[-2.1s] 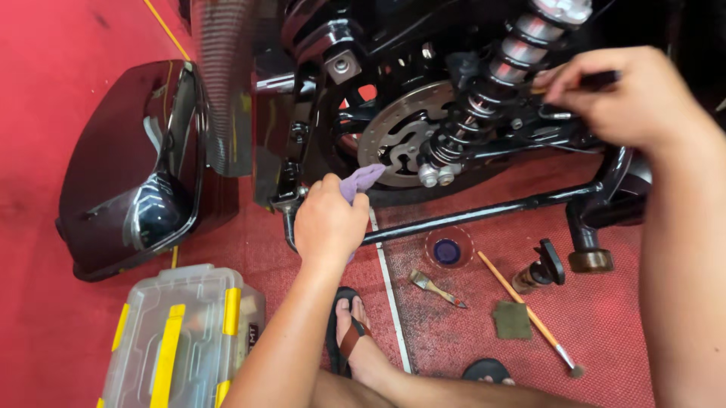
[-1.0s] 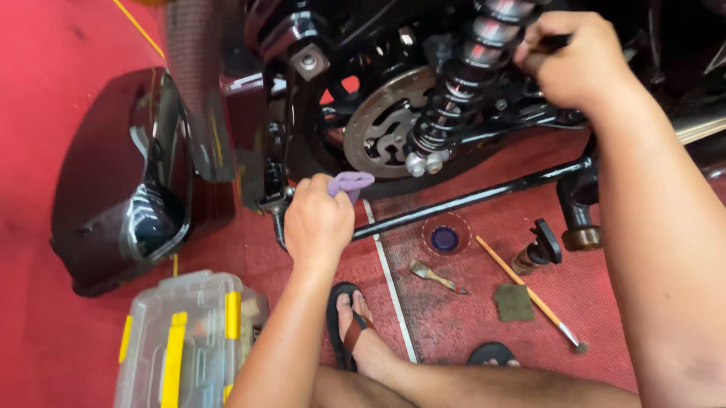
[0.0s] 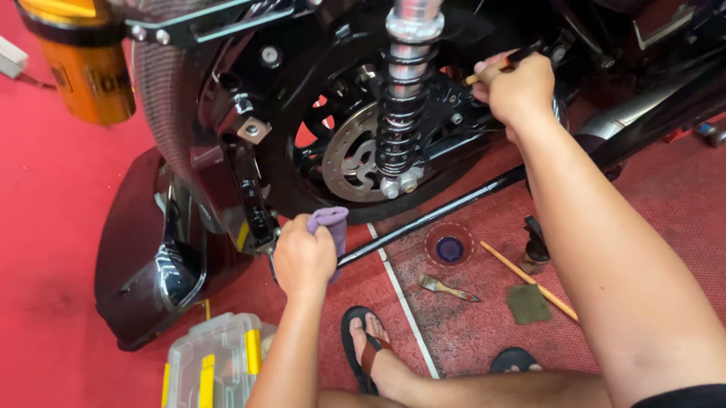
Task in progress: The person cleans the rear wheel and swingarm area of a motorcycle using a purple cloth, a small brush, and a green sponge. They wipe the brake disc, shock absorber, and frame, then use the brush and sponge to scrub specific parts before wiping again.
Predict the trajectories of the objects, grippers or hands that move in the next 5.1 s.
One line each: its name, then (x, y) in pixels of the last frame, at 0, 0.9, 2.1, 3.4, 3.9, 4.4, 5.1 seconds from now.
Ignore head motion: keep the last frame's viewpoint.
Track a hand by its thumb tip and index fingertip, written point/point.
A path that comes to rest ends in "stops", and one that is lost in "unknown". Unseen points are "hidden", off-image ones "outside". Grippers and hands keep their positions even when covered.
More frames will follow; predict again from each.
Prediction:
flat brush with black-tipped handle: (492, 70) (499, 65) (489, 75) (460, 138) (465, 160) (447, 148) (438, 180)
right hand: (483, 55)/(487, 61) (491, 66)/(509, 55) (477, 70)/(492, 60) (453, 142)/(455, 141) (463, 163)/(464, 156) (433, 152)/(431, 147) (443, 186)/(436, 184)

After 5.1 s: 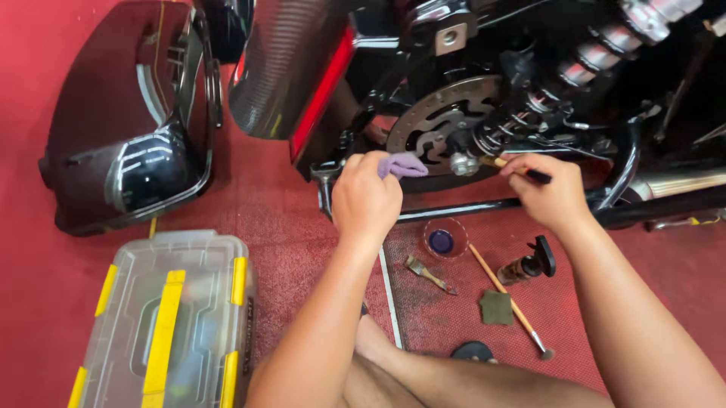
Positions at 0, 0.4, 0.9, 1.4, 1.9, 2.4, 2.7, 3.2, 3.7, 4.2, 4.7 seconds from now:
purple cloth: (400, 168) (402, 262) (434, 280) (444, 274) (446, 276) (442, 277) (423, 251) (392, 269) (402, 272) (399, 270) (407, 267)
flat brush with black-tipped handle: (510, 167) (500, 176) (420, 152) (424, 149) (427, 147) (506, 189) (577, 226) (484, 250) (471, 253) (479, 248) (532, 278)
left hand: (383, 174)/(388, 160) (388, 262)/(382, 249) (421, 284)/(425, 272) (432, 279)/(437, 266) (432, 282)/(439, 269) (430, 280)/(435, 267) (421, 255)/(422, 258) (383, 269)/(380, 250) (396, 266)/(394, 248) (390, 267)/(390, 243) (402, 268)/(408, 247)
right hand: (512, 174)/(508, 170) (499, 184)/(489, 175) (429, 167)/(432, 167) (454, 143)/(470, 129) (447, 158)/(445, 149) (461, 123)/(468, 110) (610, 209)/(608, 216) (489, 246)/(490, 243) (471, 254)/(474, 250) (486, 245)/(486, 242) (564, 275)/(554, 275)

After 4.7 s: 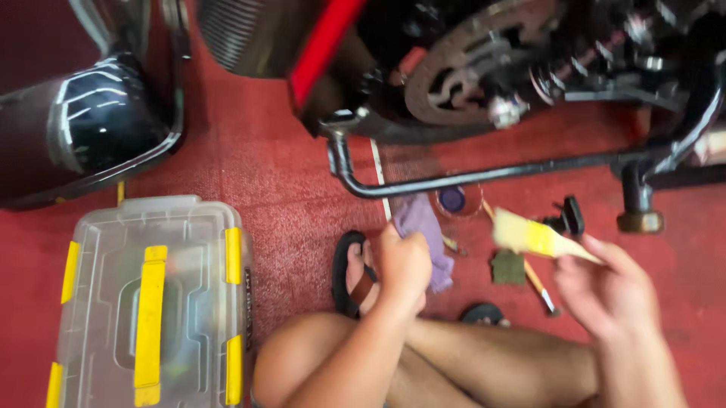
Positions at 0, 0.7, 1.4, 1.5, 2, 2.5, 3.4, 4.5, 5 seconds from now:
purple cloth: (422, 235) (430, 232) (446, 227) (446, 227) (446, 227) (439, 229) (432, 236) stops
flat brush with black-tipped handle: (558, 244) (538, 22) hidden hidden hidden hidden (544, 27) outside outside
left hand: (418, 236)/(423, 211) (425, 233)/(430, 198) (439, 236)/(447, 204) (439, 240)/(450, 209) (437, 240)/(446, 212) (434, 232)/(442, 202) (429, 229)/(427, 208) stops
right hand: (595, 241)/(583, 241) (531, 14)/(556, 13) (568, 19)/(584, 15) (544, 46)/(557, 33) (498, 47)/(526, 30) (454, 104)/(458, 103) (488, 63)/(494, 57) outside outside

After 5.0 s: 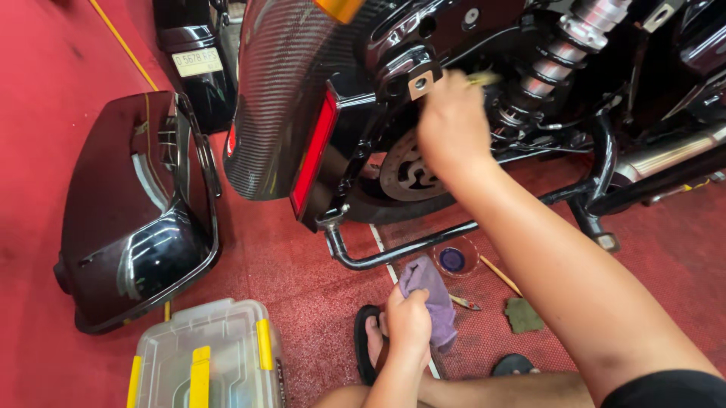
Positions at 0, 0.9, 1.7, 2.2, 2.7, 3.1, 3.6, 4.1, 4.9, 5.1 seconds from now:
purple cloth: (430, 296) (434, 296) (433, 296) (440, 298) (444, 293) (442, 292) (452, 303) (409, 221) (435, 242) (437, 241)
flat brush with black-tipped handle: (465, 82) (607, 93) (562, 61) (572, 63) (530, 98) (484, 81) (449, 111) (634, 101) (546, 66) (551, 76)
left hand: (423, 290)/(423, 268) (428, 291)/(424, 270) (428, 291)/(428, 273) (435, 292)/(436, 273) (439, 289)/(442, 271) (436, 290)/(437, 273) (444, 293)/(436, 272) (420, 241)/(407, 220) (445, 229)/(426, 232) (445, 229)/(427, 232)
right hand: (435, 107)/(429, 87) (636, 75)/(628, 79) (567, 54)/(570, 50) (565, 59)/(578, 40) (533, 116)/(542, 106) (484, 89)/(486, 76) (441, 141)/(432, 125) (641, 86)/(657, 86) (543, 59)/(553, 57) (543, 77)/(552, 72)

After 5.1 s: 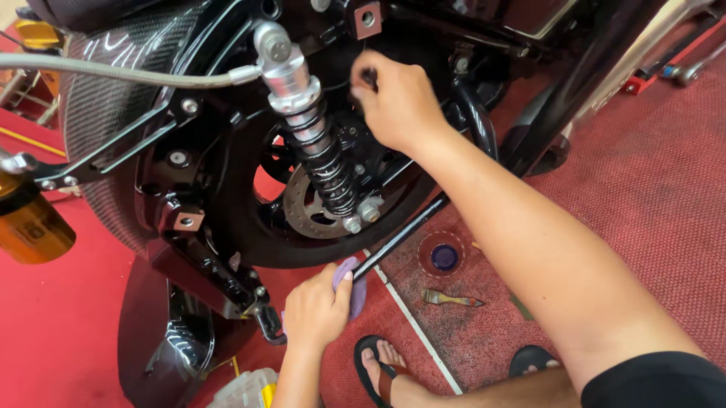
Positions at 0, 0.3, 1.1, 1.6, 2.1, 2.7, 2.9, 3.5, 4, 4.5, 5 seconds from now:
flat brush with black-tipped handle: (364, 86) (357, 109) (346, 109) (363, 89) (369, 134) (404, 176) (453, 119) (462, 77) (449, 120) (435, 60) (423, 76)
right hand: (356, 92)/(361, 83) (357, 124)/(352, 116) (340, 109)/(346, 100) (353, 90)/(364, 85) (371, 138)/(372, 130) (401, 188)/(401, 180) (446, 130)/(446, 123) (452, 89)/(450, 80) (457, 134)/(446, 122) (439, 66)/(430, 52) (425, 88)/(423, 87)

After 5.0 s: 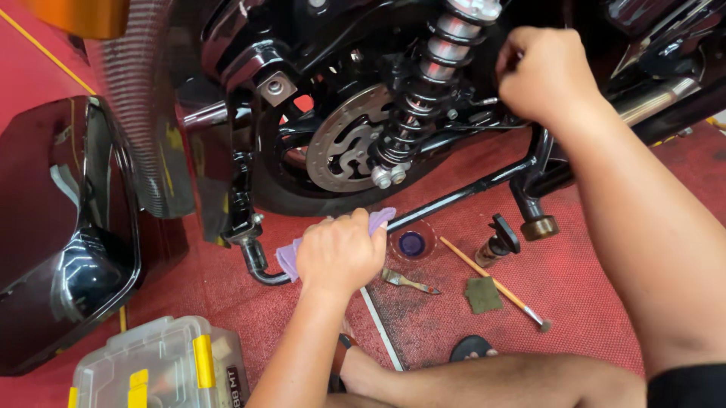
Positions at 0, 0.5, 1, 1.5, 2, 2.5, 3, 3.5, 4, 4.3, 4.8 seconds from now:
purple cloth: (369, 223) (369, 224) (367, 220) (442, 295) (438, 159) (491, 126) (419, 167) (482, 137) (436, 57) (437, 82) (423, 172)
flat brush with black-tipped handle: (513, 61) (511, 108) (450, 142) (544, 272) (557, 261) (575, 259) (589, 262) (597, 256) (582, 255) (593, 259) (517, 297)
left hand: (379, 226)/(358, 231) (381, 227)/(357, 230) (372, 223)/(353, 227) (403, 263)/(423, 262) (457, 167)/(437, 146) (506, 140)/(524, 108) (429, 198)/(433, 159) (479, 188)/(501, 141) (450, 63)/(425, 49) (465, 104)/(426, 69) (426, 169)/(411, 181)
right hand: (509, 73)/(506, 71) (504, 111)/(508, 97) (448, 137)/(453, 135) (552, 263)/(545, 262) (563, 255)/(552, 255) (583, 252)/(576, 248) (595, 252)/(588, 250) (606, 248)/(598, 245) (588, 245)/(579, 244) (599, 248)/(590, 248) (507, 297)/(503, 297)

